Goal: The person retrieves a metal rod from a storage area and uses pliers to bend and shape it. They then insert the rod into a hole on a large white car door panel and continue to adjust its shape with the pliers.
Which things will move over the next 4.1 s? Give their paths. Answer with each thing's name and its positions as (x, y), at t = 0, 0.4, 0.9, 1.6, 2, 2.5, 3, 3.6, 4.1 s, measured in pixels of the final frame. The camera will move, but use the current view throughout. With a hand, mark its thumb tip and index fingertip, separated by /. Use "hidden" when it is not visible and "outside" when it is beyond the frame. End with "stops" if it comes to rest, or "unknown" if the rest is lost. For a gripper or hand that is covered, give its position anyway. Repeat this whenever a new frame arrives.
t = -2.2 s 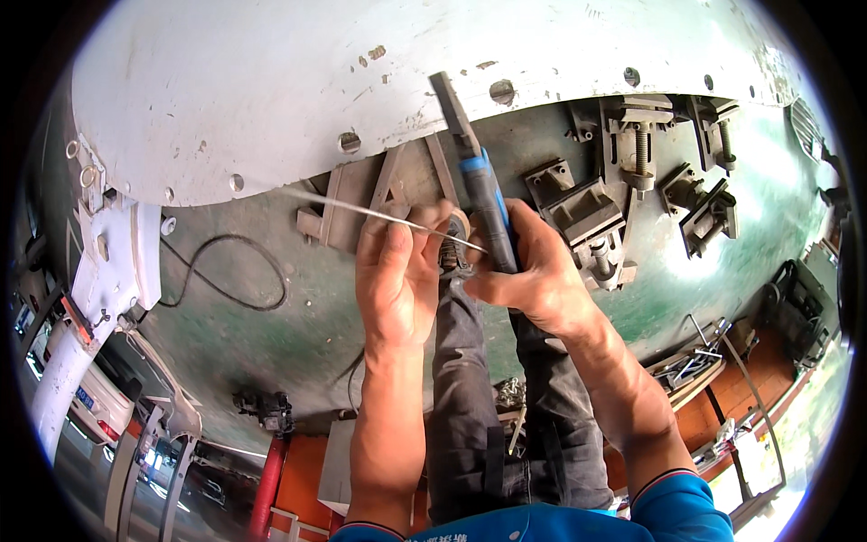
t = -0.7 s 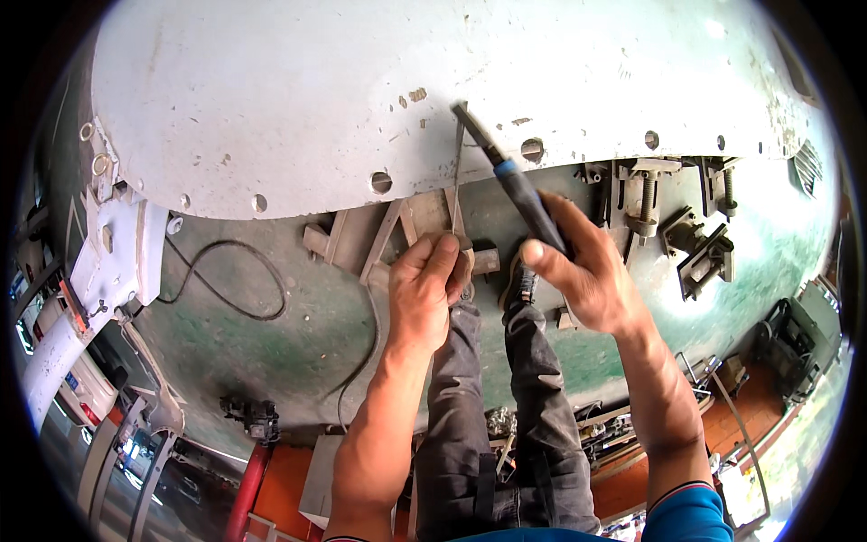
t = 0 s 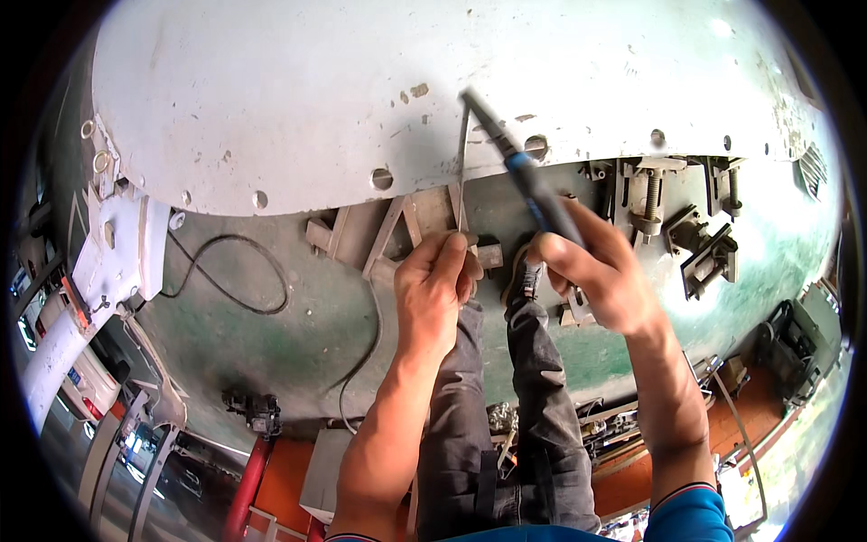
thin metal rod: (461, 203) (456, 200) (449, 195) (442, 201) (443, 172) (440, 165) outside hidden hidden
pliers with blue and black handles: (523, 171) (536, 185) (516, 179) (499, 199) (522, 210) (512, 224) (643, 478) hidden hidden
left hand: (458, 236)/(473, 244) (449, 239)/(458, 246) (445, 231)/(457, 244) (441, 234)/(451, 248) (445, 201)/(454, 218) (434, 206)/(445, 217) outside outside unknown
right hand: (545, 237)/(535, 226) (550, 247)/(542, 227) (538, 257)/(538, 216) (518, 262)/(534, 258) (546, 293)/(541, 259) (531, 308)/(542, 292) (608, 526)/(626, 478) outside outside

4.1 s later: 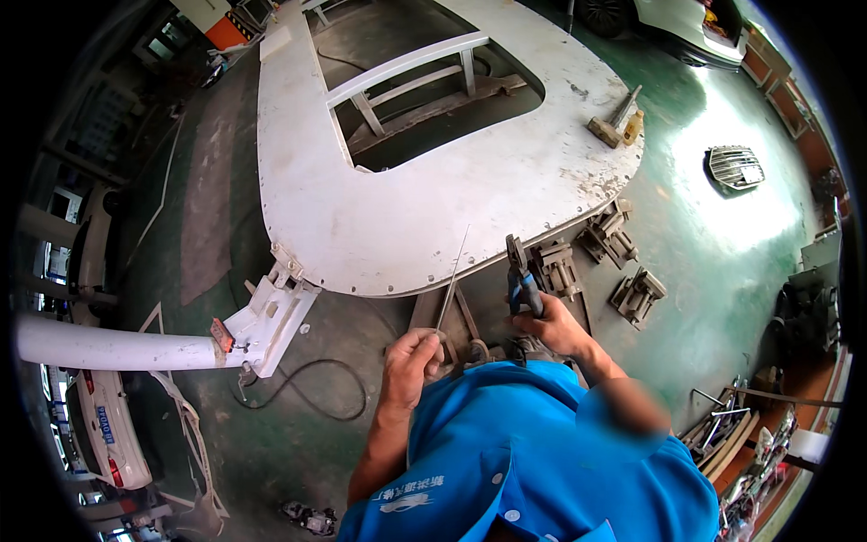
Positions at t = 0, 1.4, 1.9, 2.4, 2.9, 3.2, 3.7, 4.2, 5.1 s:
thin metal rod: (443, 309) (441, 314) (441, 317) (440, 319) (440, 315) (439, 321) (427, 331) (428, 323) (408, 279)
pliers with blue and black handles: (523, 282) (506, 293) (506, 290) (507, 294) (506, 311) (504, 323) (500, 339) (497, 337) (502, 304)
left hand: (432, 337)/(441, 339) (431, 341)/(436, 341) (431, 341)/(436, 342) (427, 344)/(434, 344) (434, 327)/(433, 323) (428, 331)/(428, 327) (419, 334)/(421, 326) (422, 327)/(425, 320) (409, 282)/(415, 279)
right hand: (517, 321)/(521, 315) (520, 314)/(515, 290) (520, 312)/(518, 291) (515, 319)/(525, 298) (511, 336)/(517, 311) (515, 353)/(522, 337) (521, 388)/(516, 374) (521, 391)/(515, 384) (507, 346)/(510, 351)

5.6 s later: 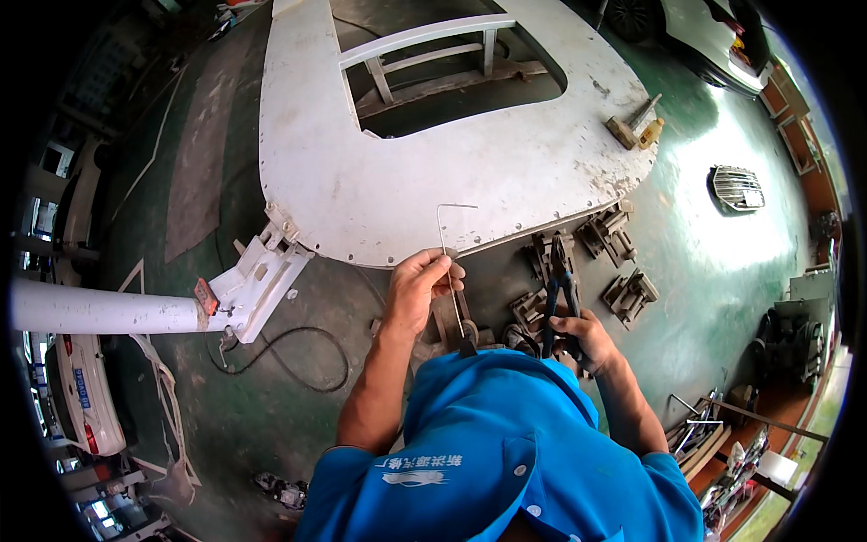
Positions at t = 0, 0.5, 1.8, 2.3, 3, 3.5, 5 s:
thin metal rod: (444, 252) (459, 252) (459, 248) (459, 247) (463, 254) (459, 256) (462, 266)
pliers with blue and black handles: (561, 286) (553, 281) (545, 283) (542, 283) (536, 286) (529, 284) (519, 286)
left hand: (444, 258)/(452, 257) (458, 258)/(467, 261) (456, 258)/(469, 258) (456, 257)/(469, 255) (460, 263)/(471, 262) (459, 265)/(467, 257) (453, 278)/(458, 263)
right hand: (554, 320)/(544, 317) (542, 321)/(534, 312) (543, 330)/(538, 327) (544, 331)/(540, 332) (543, 341)/(531, 332) (537, 341)/(524, 337) (527, 341)/(524, 338)

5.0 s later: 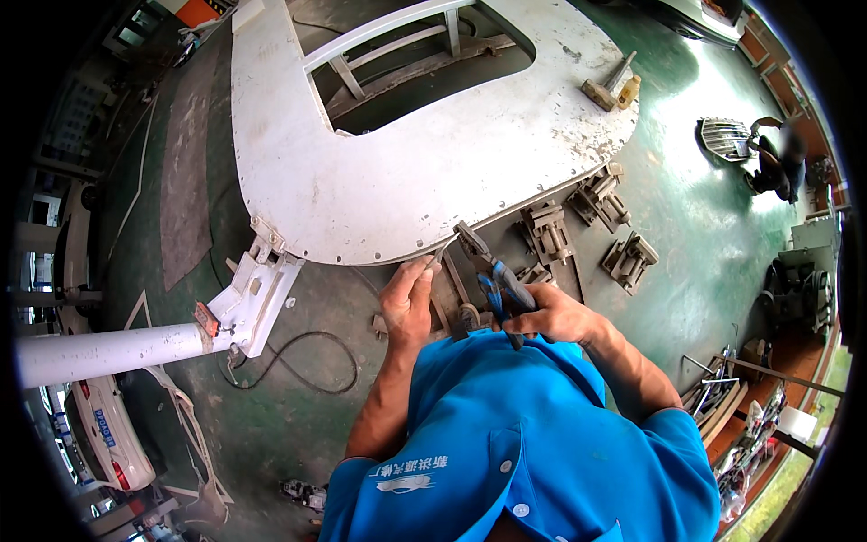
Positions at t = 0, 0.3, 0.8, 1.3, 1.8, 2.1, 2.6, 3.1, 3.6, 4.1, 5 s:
thin metal rod: (435, 259) (437, 261) (439, 261) (441, 258) (442, 255) (444, 255) (449, 255) (456, 239) (456, 248) (457, 248) (431, 276)
pliers with blue and black handles: (494, 272) (492, 277) (492, 280) (492, 282) (493, 279) (493, 281) (495, 281) (494, 282) (488, 292) (489, 302) (476, 308)
left hand: (427, 272)/(430, 256) (430, 271)/(429, 254) (437, 270)/(437, 257) (436, 267)/(437, 254) (436, 266)/(437, 253) (439, 265)/(440, 252) (446, 261)/(448, 261) (432, 243)/(449, 241) (430, 221)/(466, 250) (428, 223)/(458, 264) (398, 244)/(447, 266)
right hand: (509, 329)/(507, 325) (507, 324)/(511, 311) (509, 326)/(517, 312) (508, 327)/(515, 314) (507, 325)/(516, 312) (508, 326)/(517, 314) (508, 325)/(512, 310) (510, 329)/(509, 303) (508, 338)/(503, 315) (514, 349)/(504, 335) (514, 367)/(485, 346)

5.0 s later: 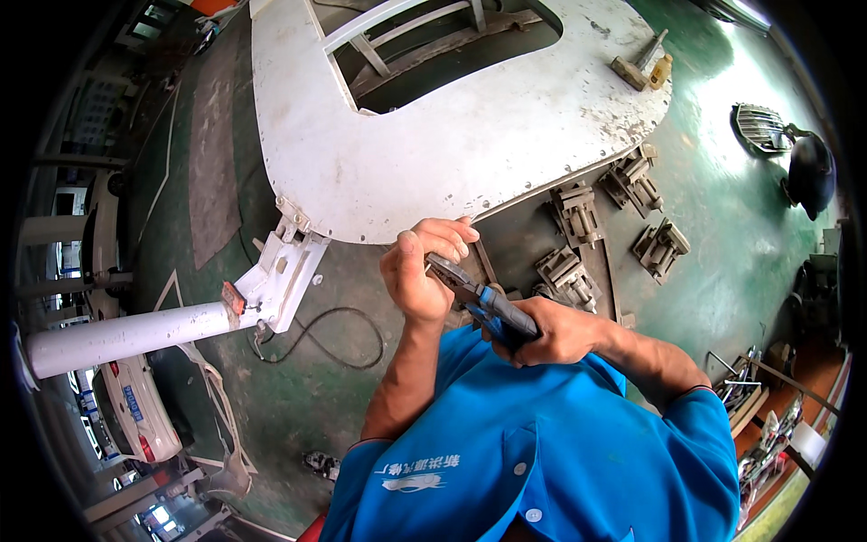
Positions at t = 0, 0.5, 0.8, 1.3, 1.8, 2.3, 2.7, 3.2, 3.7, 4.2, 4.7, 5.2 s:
thin metal rod: (431, 271) (434, 234) (437, 239) (448, 245) (447, 246) (450, 233) (431, 227) (425, 243) (435, 246) (445, 248) stops
pliers with blue and black handles: (484, 301) (489, 268) (492, 268) (495, 274) (488, 269) (474, 264) (484, 271) (497, 262) (502, 250) (500, 245) (500, 249) (494, 253)
left hand: (395, 239)/(449, 260) (425, 254)/(442, 224) (431, 249)/(450, 241) (443, 252)/(458, 254) (448, 260)/(461, 249) (456, 244)/(468, 238) (432, 234)/(441, 223) (422, 254)/(437, 245) (432, 258)/(448, 248) (442, 260)/(457, 253) (447, 264)/(462, 257) (451, 261)/(462, 251)
right hand: (518, 364)/(491, 340) (533, 338)/(489, 325) (542, 332)/(492, 326) (532, 338)/(491, 327) (516, 320)/(474, 313) (495, 329)/(454, 311) (503, 331)/(461, 309) (517, 313)/(505, 270) (522, 295)/(516, 248) (522, 292)/(517, 252) (519, 297)/(519, 277) (509, 303)/(514, 282)

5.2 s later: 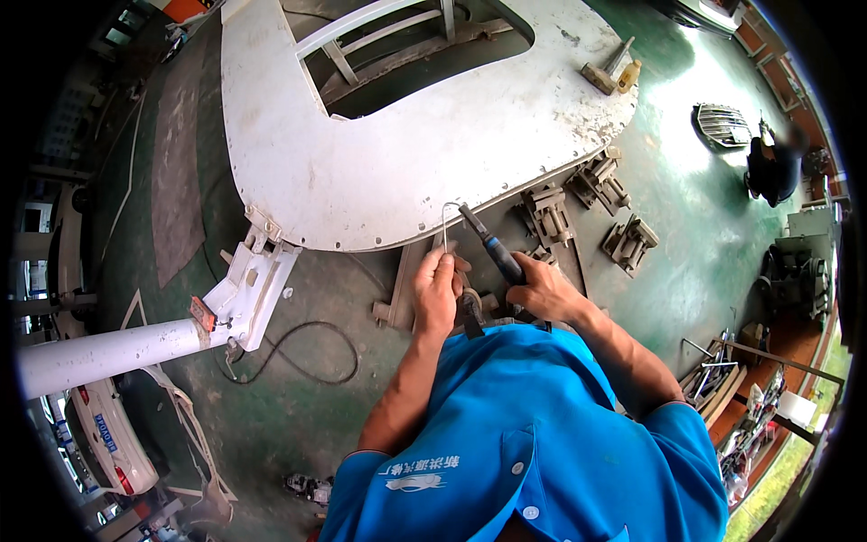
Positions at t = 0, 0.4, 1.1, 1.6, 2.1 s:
thin metal rod: (446, 244) (427, 248) (444, 253) (448, 249) (427, 254)
pliers with blue and black handles: (493, 245) (497, 256) (484, 250) (487, 245) (563, 283)
left hand: (448, 256)/(458, 245) (430, 258)/(441, 254) (445, 264)/(458, 257) (446, 260)/(458, 253) (424, 259)/(435, 248)
right hand: (512, 293)/(513, 274) (513, 302)/(508, 274) (502, 295)/(502, 276) (503, 290)/(503, 267) (558, 315)/(563, 322)

